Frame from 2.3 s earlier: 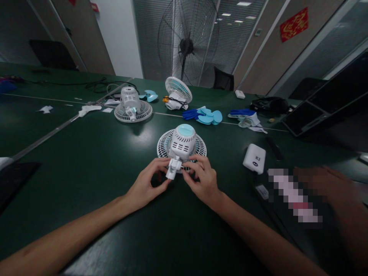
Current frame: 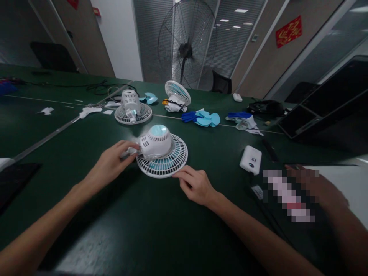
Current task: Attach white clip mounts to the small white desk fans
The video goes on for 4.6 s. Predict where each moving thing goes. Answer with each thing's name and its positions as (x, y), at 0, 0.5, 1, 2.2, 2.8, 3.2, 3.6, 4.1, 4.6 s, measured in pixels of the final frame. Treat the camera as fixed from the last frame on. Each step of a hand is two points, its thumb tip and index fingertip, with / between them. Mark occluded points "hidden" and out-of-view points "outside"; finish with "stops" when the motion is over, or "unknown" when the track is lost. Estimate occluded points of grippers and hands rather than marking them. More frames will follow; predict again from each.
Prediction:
white desk fan with light blue cap: (160, 150) (123, 139) (63, 121) stops
white desk fan without cap: (132, 108) (132, 108) (132, 108) (134, 108) (153, 130) (181, 147) stops
white clip mount: hidden hidden hidden hidden (128, 144) (128, 144) (135, 149) (145, 156) (154, 166)
light blue knob screw: (134, 112) (134, 112) (134, 112) (134, 112) (134, 112) (134, 112) (156, 140) (182, 174) (184, 171)
right hand: (181, 179)/(172, 177) (181, 179)/(173, 176) (180, 180)/(173, 177) (180, 179)/(172, 177) (183, 167)/(181, 154) (171, 189)/(165, 175) (166, 204)/(157, 196) (180, 175)/(175, 171) (184, 167)/(180, 166)

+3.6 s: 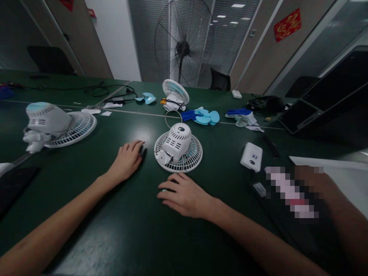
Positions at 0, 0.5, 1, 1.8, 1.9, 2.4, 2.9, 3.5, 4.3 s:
white clip mount: (133, 151) (143, 157) (152, 167) (167, 167) (170, 169) stops
light blue knob screw: (154, 141) (181, 173) (183, 171) (186, 167) (186, 168) (183, 165) (179, 165) (179, 166) (177, 168)
left hand: (139, 156)/(145, 143) (147, 161)/(153, 153) (159, 171)/(154, 153) (167, 179)/(167, 161) (166, 177)/(168, 161) (167, 175)/(169, 160) (167, 178)/(171, 162) (168, 179)/(169, 161) (170, 181)/(167, 160)
right hand: (165, 204)/(156, 196) (179, 175)/(174, 172) (183, 167)/(179, 166) (187, 168)/(184, 165) (187, 168)/(184, 165) (186, 167)/(180, 161) (186, 167)/(178, 162) (182, 170)/(177, 161) (180, 168)/(180, 173)

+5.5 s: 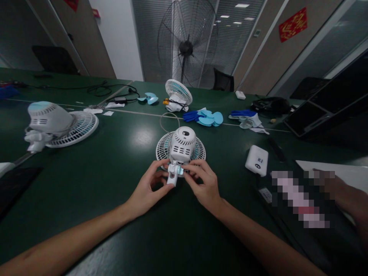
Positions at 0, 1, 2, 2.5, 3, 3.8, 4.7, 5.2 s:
left hand: (173, 185)/(170, 162) (172, 184)/(171, 162) (172, 184)/(170, 162) (172, 184)/(170, 162) (172, 184)/(170, 162) (172, 184)/(167, 170) stops

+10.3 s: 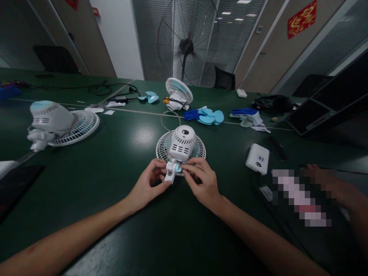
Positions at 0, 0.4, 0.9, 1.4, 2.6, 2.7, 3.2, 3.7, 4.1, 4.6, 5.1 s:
right hand: (186, 172)/(181, 167) (184, 172)/(182, 170) (186, 174)/(179, 170) (184, 174)/(179, 170) (183, 173)/(179, 171) (183, 173)/(179, 171) (182, 171)/(180, 171) (180, 168)/(182, 172) (182, 167)/(183, 173) (178, 174)/(179, 178) (182, 171)/(182, 172)

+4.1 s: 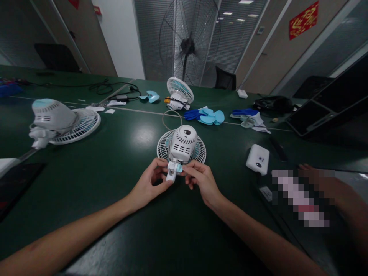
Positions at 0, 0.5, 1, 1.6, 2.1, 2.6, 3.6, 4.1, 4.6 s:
white desk fan without cap: (183, 147) (183, 147) (183, 147) (182, 147) (183, 146) (183, 147) (183, 147) (183, 148) (139, 109)
white clip mount: (171, 171) (171, 171) (171, 171) (170, 171) (171, 170) (171, 171) (171, 171) (151, 155) (121, 116)
light blue knob screw: (179, 168) (179, 167) (179, 167) (178, 168) (179, 166) (179, 167) (179, 167) (157, 153) (125, 115)
left hand: (173, 182)/(169, 169) (173, 181)/(168, 169) (173, 181)/(168, 169) (172, 181)/(168, 168) (172, 180)/(168, 168) (172, 181)/(168, 169) (172, 181)/(168, 168) (160, 157)/(161, 150) (132, 117)/(125, 113)
right hand: (183, 167)/(184, 172) (179, 173)/(180, 177) (183, 170)/(183, 172) (183, 171)/(181, 171) (181, 175)/(177, 173) (184, 172)/(179, 168) (182, 174)/(178, 174) stops

